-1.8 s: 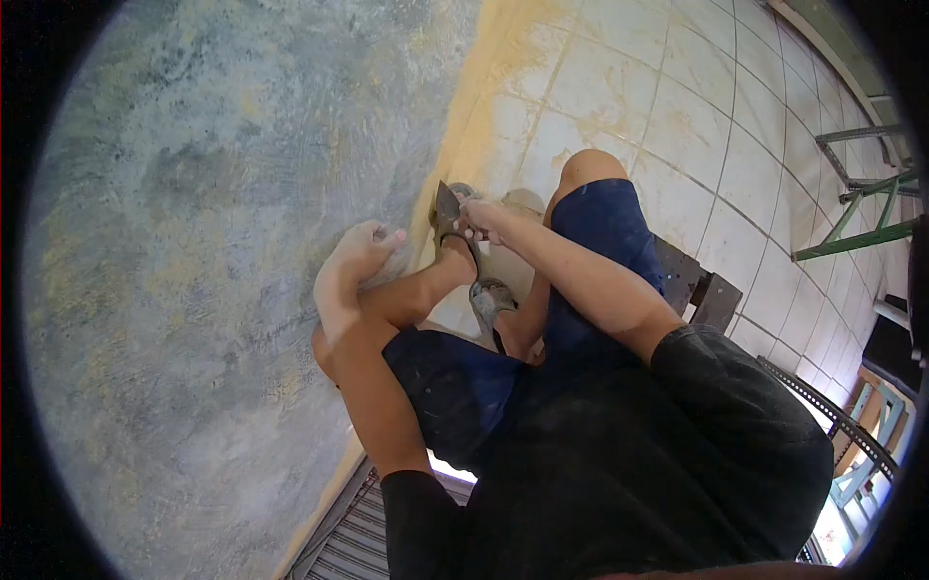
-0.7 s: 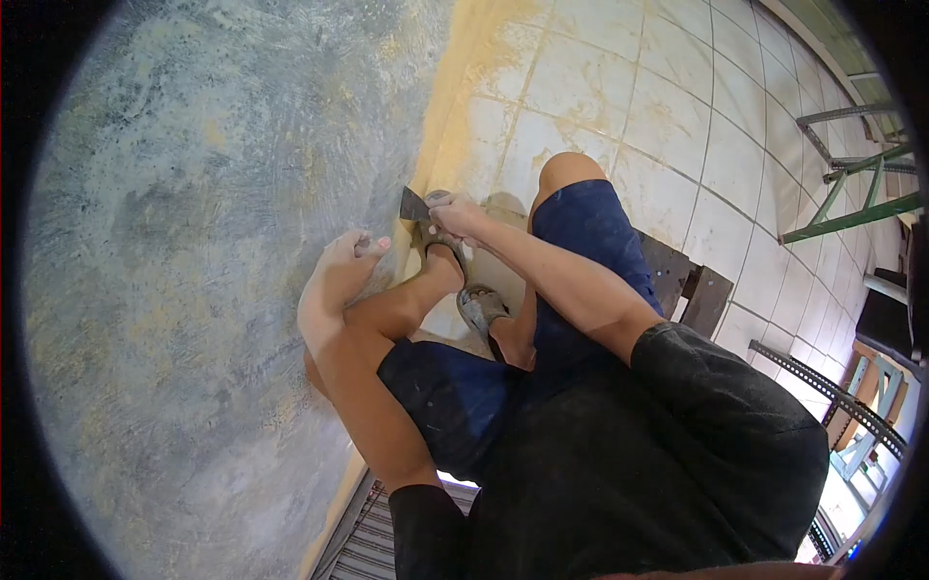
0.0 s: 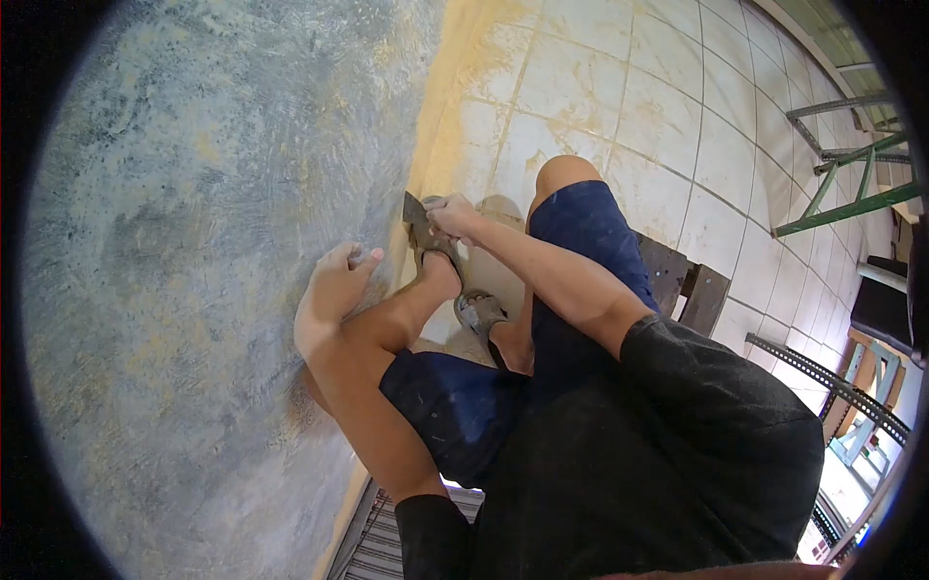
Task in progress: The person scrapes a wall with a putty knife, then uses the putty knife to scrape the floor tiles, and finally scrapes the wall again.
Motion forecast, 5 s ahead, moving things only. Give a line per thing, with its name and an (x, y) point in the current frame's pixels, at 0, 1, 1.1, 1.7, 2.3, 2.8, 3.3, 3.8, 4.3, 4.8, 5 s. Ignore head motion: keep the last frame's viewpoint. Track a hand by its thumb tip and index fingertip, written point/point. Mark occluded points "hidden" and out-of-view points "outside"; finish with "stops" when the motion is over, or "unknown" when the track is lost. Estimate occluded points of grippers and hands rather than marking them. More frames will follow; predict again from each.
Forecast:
metal putty knife: (418, 212) (415, 209) (422, 205) (420, 203) (420, 202) (419, 200) (430, 204) (564, 230) (693, 266) (687, 269) (685, 267)
low dark wooden stool: (679, 281) (679, 281) (679, 281) (679, 281) (679, 281) (679, 281) (679, 281) (676, 296) (652, 286) (625, 318) (621, 321)
small dark piece of sandpaper: (356, 257) (360, 258) (359, 255) (362, 254) (364, 250) (356, 257) (368, 249) (383, 239) (430, 175) (474, 164) (495, 186)
left hand: (371, 251)/(355, 252) (378, 252)/(359, 250) (379, 252)/(358, 250) (378, 250)/(359, 249) (382, 247)/(360, 244) (374, 254)/(351, 252) (391, 224)/(371, 221) (414, 241)/(390, 220) (459, 175)/(439, 155) (497, 167)/(476, 155) (519, 192)/(495, 181)
right hand: (430, 214)/(421, 214) (429, 215)/(422, 216) (432, 211)/(426, 214) (432, 212)/(427, 209) (432, 210)/(431, 217) (429, 213)/(423, 211) (435, 215)/(430, 203) (669, 210)/(676, 209) (685, 297)/(692, 298) stops

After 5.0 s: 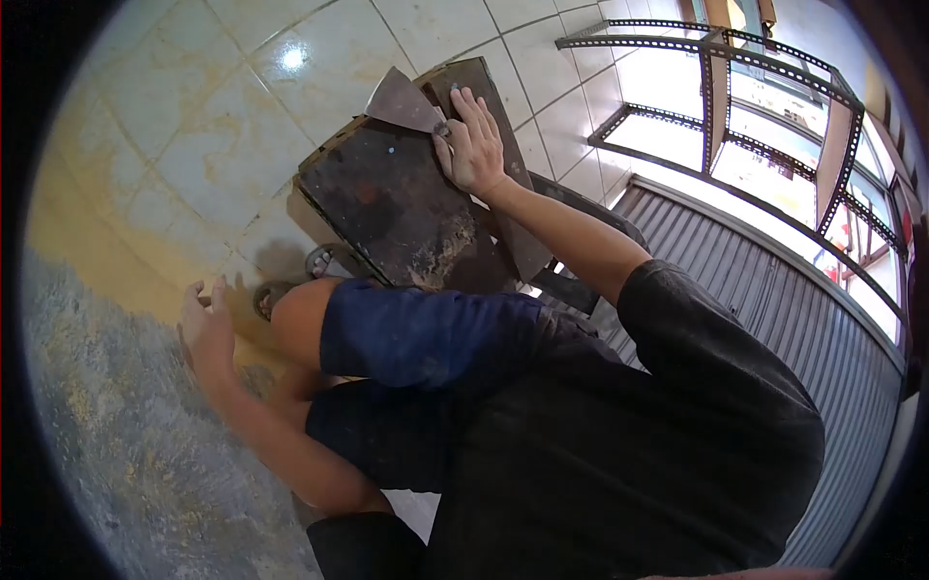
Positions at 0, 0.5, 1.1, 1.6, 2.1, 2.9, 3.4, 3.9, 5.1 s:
metal putty knife: (411, 109) (409, 113) (404, 101) (329, 93) (324, 109) (319, 92) (322, 95) (321, 99) (320, 103)
low dark wooden stool: (414, 188) (406, 153) (398, 119) (387, 115) (398, 117) (412, 97) (424, 105) (420, 109) (413, 104)
left hand: (217, 282)/(200, 288) (201, 392)/(197, 398) (252, 445)/(248, 449) (421, 495)/(412, 490) (504, 331)/(507, 321) (521, 332)/(523, 320) (506, 351)/(507, 338) (491, 362)/(492, 349) (487, 351)/(485, 337)
right hand: (437, 137)/(448, 124) (439, 139)/(438, 120) (434, 137)/(440, 121) (371, 117)/(380, 100) (362, 125)/(371, 110) (360, 111)/(368, 97) (363, 112)/(371, 98) (361, 115)/(370, 103) (362, 118)/(368, 106)

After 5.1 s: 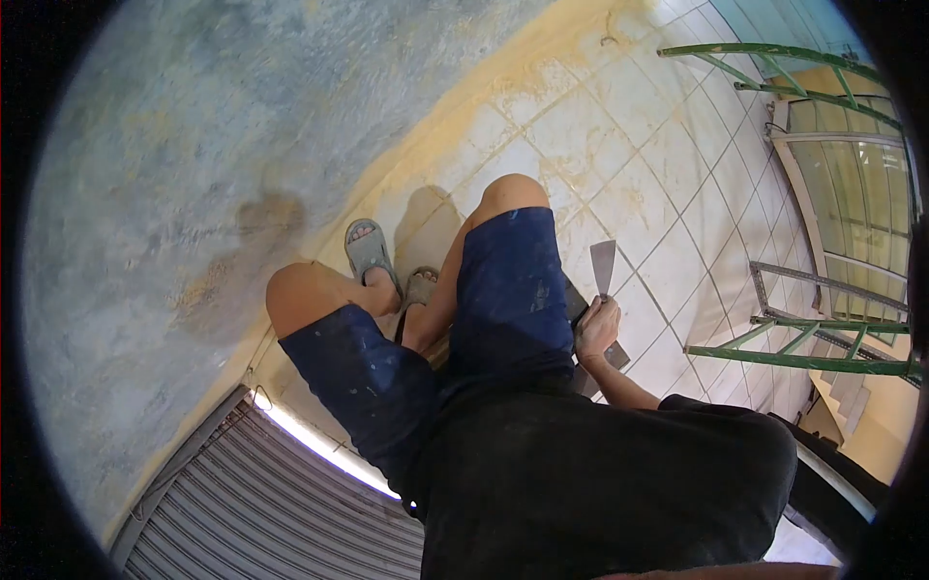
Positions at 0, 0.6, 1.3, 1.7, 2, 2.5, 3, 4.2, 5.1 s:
metal putty knife: (602, 271) (623, 275) (505, 136) (411, 183) (403, 172) (397, 176) (375, 183) (367, 191) (360, 200)
low dark wooden stool: (578, 333) (587, 339) (443, 349) stops
small dark piece of sandpaper: hidden hidden hidden hidden (301, 224) (280, 228) (270, 224) stops
left hand: (382, 448)/(392, 445) (385, 456)/(395, 451) (347, 430)/(356, 429) (236, 292)/(227, 278) (316, 226)/(301, 209) (298, 226)/(288, 223) (292, 216)/(285, 221) stops
right hand: (597, 299)/(601, 301) (609, 298)/(612, 302) (510, 174)/(511, 164) (417, 195)/(415, 200) (416, 180)/(422, 169) (408, 184)/(413, 182) (387, 193)/(401, 200) (377, 200)/(387, 201) (369, 208)/(381, 213)

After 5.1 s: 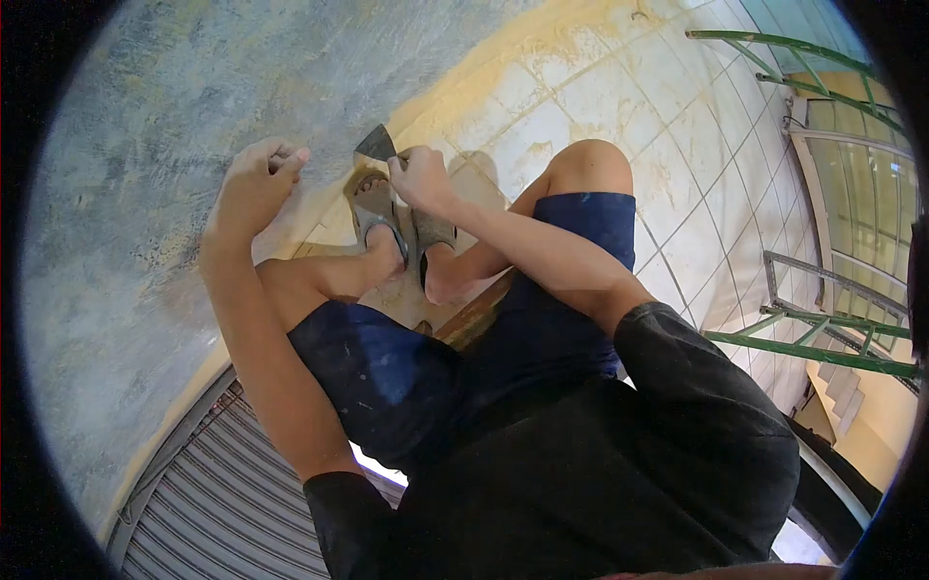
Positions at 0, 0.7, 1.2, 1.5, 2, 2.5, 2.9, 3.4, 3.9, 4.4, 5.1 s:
metal putty knife: (382, 148) (386, 148) (380, 149) (383, 148) (389, 147) (392, 146) (389, 145) (394, 145) (394, 143) (375, 159) (374, 169)
small dark piece of sandpaper: (276, 162) (259, 151) (73, 303) (61, 291) (58, 292) (56, 261) (54, 259) (61, 243) (69, 226) (64, 218) (71, 218)
left hand: (304, 152)/(292, 161) (297, 132)/(286, 140) (86, 240)/(45, 305) (86, 220)/(40, 291) unknown
right hand: (393, 156)/(405, 164) (392, 156)/(405, 165) (393, 161)/(401, 167) (396, 159)/(403, 162) (401, 158)/(409, 167) (400, 156)/(408, 162) (399, 157)/(408, 166) (401, 154)/(409, 164) (401, 155)/(408, 162) (387, 172)/(396, 180) (380, 178)/(390, 185)

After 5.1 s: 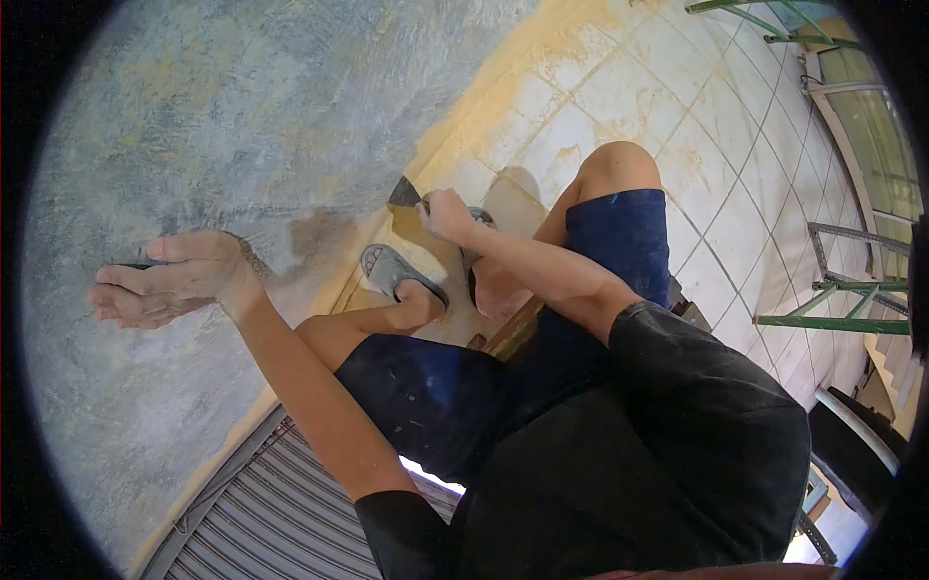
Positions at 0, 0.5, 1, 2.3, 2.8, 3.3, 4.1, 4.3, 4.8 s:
metal putty knife: (408, 196) (407, 191) (405, 192) (411, 186) (414, 183) (413, 181) (415, 178) stops
right hand: (415, 204)/(426, 209) (416, 203)/(427, 208) (415, 204)/(425, 209) (421, 200)/(433, 205) (420, 192)/(432, 198) (423, 194)/(433, 199) (426, 190)/(437, 196) stops

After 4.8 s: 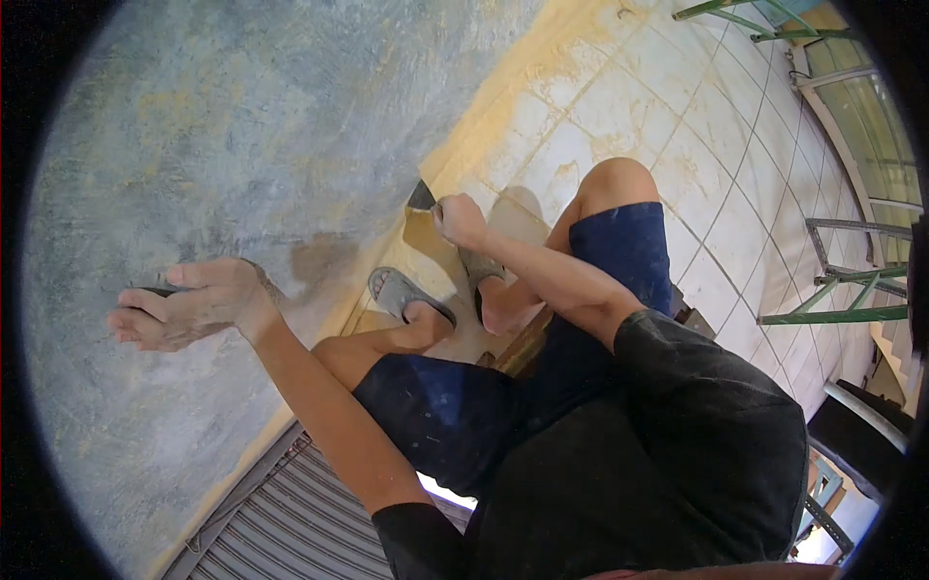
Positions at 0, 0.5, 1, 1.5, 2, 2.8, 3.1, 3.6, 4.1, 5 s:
metal putty knife: (424, 199) (433, 200) (439, 212) (437, 192) (430, 193) stops
small dark piece of sandpaper: (157, 291) (156, 291) (166, 287) (149, 377) (150, 369) (353, 242) (334, 233) (328, 235) stops
left hand: (172, 264)/(122, 291) (174, 268)/(123, 294) (167, 263)/(122, 287) (153, 352)/(119, 385) (149, 343)/(119, 379) (375, 244)/(355, 233) (358, 225)/(343, 227) stops
right hand: (434, 208)/(444, 214) (445, 213)/(456, 219) (456, 223)/(472, 235) (447, 198)/(453, 212) (444, 200)/(458, 216) (442, 201)/(457, 218) (437, 205)/(454, 221) (434, 202)/(447, 212) stops

